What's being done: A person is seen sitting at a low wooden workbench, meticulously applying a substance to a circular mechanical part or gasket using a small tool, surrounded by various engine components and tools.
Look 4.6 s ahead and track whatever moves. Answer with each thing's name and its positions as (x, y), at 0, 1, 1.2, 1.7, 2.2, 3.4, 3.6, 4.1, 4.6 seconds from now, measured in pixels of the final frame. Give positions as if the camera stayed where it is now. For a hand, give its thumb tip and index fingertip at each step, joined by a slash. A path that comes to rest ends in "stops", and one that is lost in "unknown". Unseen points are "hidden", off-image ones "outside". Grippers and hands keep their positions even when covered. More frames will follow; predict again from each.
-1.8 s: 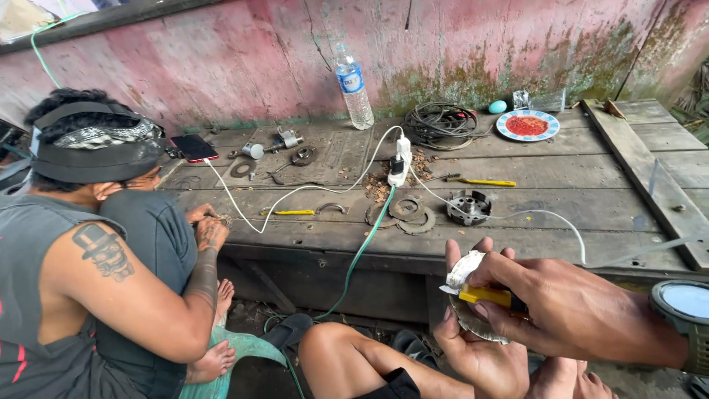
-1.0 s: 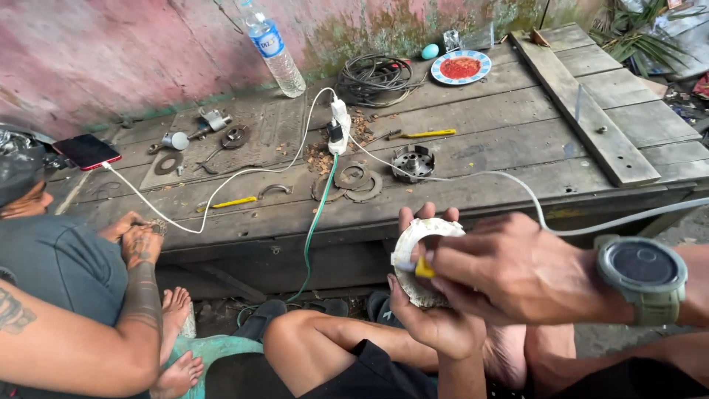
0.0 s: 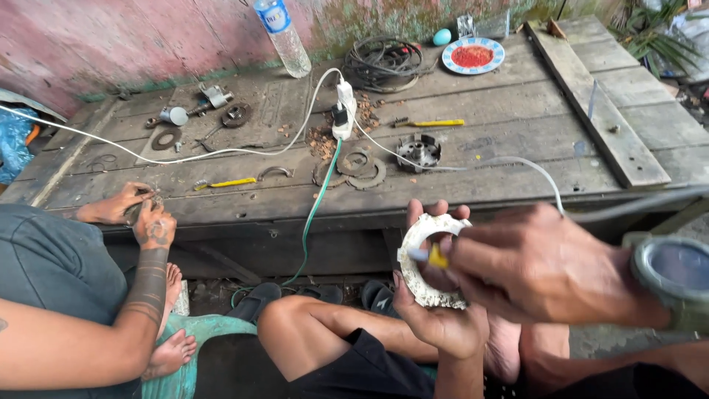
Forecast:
white ring-shaped clutch plate: (439, 260) (439, 258) (437, 257) (438, 257) (433, 264) (407, 260) (409, 258) (414, 259) (423, 255)
yellow utility knife: (439, 257) (438, 267) (437, 275) (432, 276) (440, 237) (457, 239) (452, 248) (453, 250) (447, 258)
left hand: (397, 275)/(416, 206) (384, 274)/(417, 206) (381, 274)/(410, 206) (385, 274)/(410, 207) (377, 288)/(406, 214) (362, 277)/(374, 209) (358, 276)/(378, 205) (369, 273)/(384, 205) (378, 272)/(394, 201)
right hand: (450, 283)/(455, 266) (448, 280)/(454, 274) (449, 290)/(432, 269) (444, 294)/(440, 281) (454, 254)/(451, 239) (461, 261)/(449, 229) (457, 269)/(439, 240) (458, 272)/(442, 242) (457, 280)/(428, 252)

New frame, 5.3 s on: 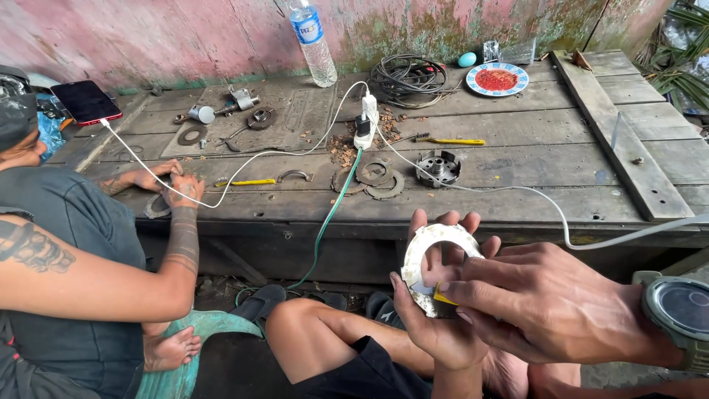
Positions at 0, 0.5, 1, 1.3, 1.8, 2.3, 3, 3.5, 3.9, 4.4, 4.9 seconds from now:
white ring-shaped clutch plate: (442, 270) (445, 273) (444, 276) (443, 274) (443, 275) (443, 269) (428, 274) (434, 272) (459, 268) (440, 271) (426, 272)
yellow utility knife: (445, 296) (443, 293) (445, 280) (448, 276) (450, 277) (432, 296) (444, 285) (453, 274) (479, 270) (436, 268) (430, 277)
left hand: (393, 278)/(420, 217) (399, 282)/(427, 219) (389, 286)/(423, 221) (394, 281)/(427, 219) (395, 284)/(424, 219) (393, 280)/(422, 212) (381, 281)/(408, 217) (390, 278)/(420, 213) (413, 266)/(448, 207) (398, 276)/(413, 214) (381, 282)/(402, 212)
right hand: (468, 316)/(432, 281) (468, 323)/(449, 298) (467, 297)/(446, 283) (466, 291)/(466, 283) (468, 291)/(464, 286) (453, 315)/(435, 288) (447, 301)/(426, 278) (458, 291)/(431, 259) (485, 288)/(464, 257) (462, 287)/(430, 259) (452, 297)/(419, 269)

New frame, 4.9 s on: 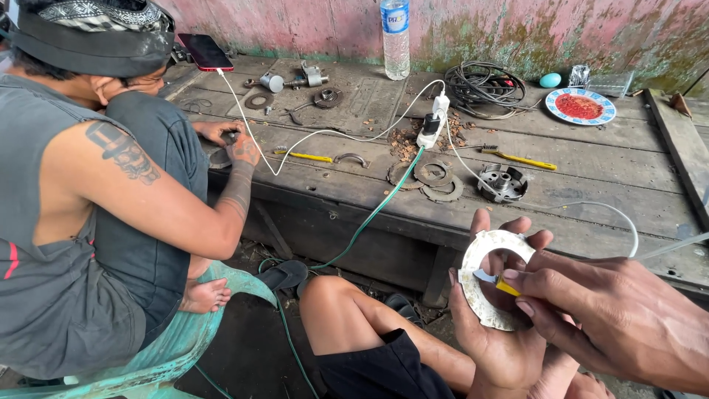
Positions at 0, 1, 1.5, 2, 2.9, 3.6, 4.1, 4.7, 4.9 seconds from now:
white ring-shaped clutch plate: (500, 280) (517, 284) (528, 285) (531, 281) (542, 276) (543, 280) (544, 280) (539, 283) (537, 285)
yellow utility knife: (508, 286) (529, 286) (536, 288) (539, 289) (557, 293) (549, 290) (549, 286) (539, 300) (544, 283)
left hand: (450, 279)/(482, 215) (467, 280)/(500, 218) (480, 278)/(514, 219) (478, 274)/(516, 216) (487, 279)/(527, 228) (493, 271)/(536, 220) (492, 268)/(533, 219) (487, 274)/(531, 219) (490, 277)/(532, 227)
right hand: (529, 311)/(498, 274) (547, 303)/(520, 279) unknown

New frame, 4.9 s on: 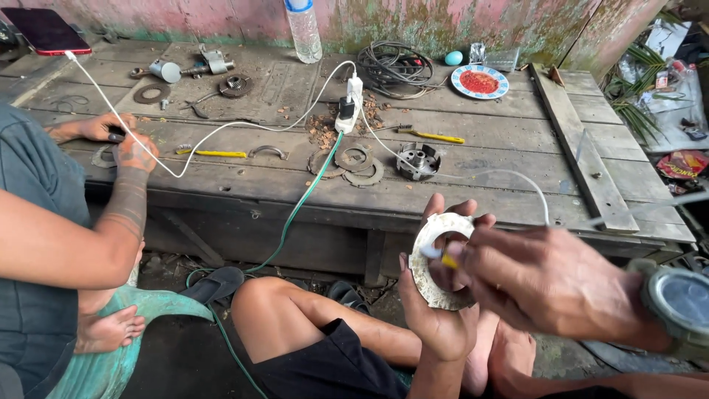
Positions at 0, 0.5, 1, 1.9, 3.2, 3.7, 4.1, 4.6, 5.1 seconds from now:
left hand: (403, 261)/(438, 204) (398, 259)/(436, 199) (401, 262)/(435, 201) (399, 260)/(434, 202) (395, 265)/(429, 202) (389, 262)/(424, 200) (396, 262)/(437, 202) (401, 257)/(429, 199) (403, 253)/(442, 195)
right hand: (468, 276)/(458, 263) (464, 275)/(454, 262) (461, 279)/(448, 268) (464, 283)/(450, 258) (465, 285)/(452, 262) (471, 287)/(443, 253) (467, 284)/(445, 256) (467, 285)/(447, 261) (463, 290)/(440, 262)

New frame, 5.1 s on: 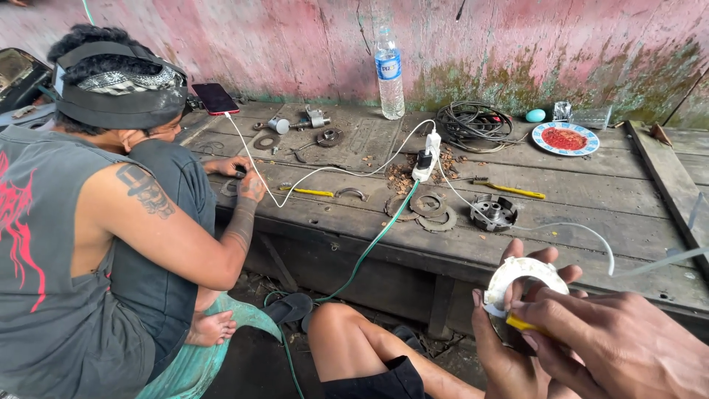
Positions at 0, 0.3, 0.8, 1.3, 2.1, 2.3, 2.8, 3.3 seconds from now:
white ring-shaped clutch plate: (526, 305) (526, 305) (508, 302) (508, 303) (512, 301) (507, 301) stops
yellow utility knife: (522, 323) (531, 314) (511, 312) (516, 303) (518, 304) (513, 304) stops
left hand: (474, 295)/(517, 245) (479, 295)/(517, 253) (459, 296)/(498, 248) (450, 293)/(489, 245) (460, 292)/(503, 242) (456, 294)/(497, 243) stops
right hand: (536, 341)/(512, 308) (543, 337)/(528, 299) (525, 337)/(505, 295) (524, 323)/(507, 297) (532, 332)/(513, 290) (527, 331)/(506, 290) (519, 330)/(498, 290) (523, 330)/(505, 296)

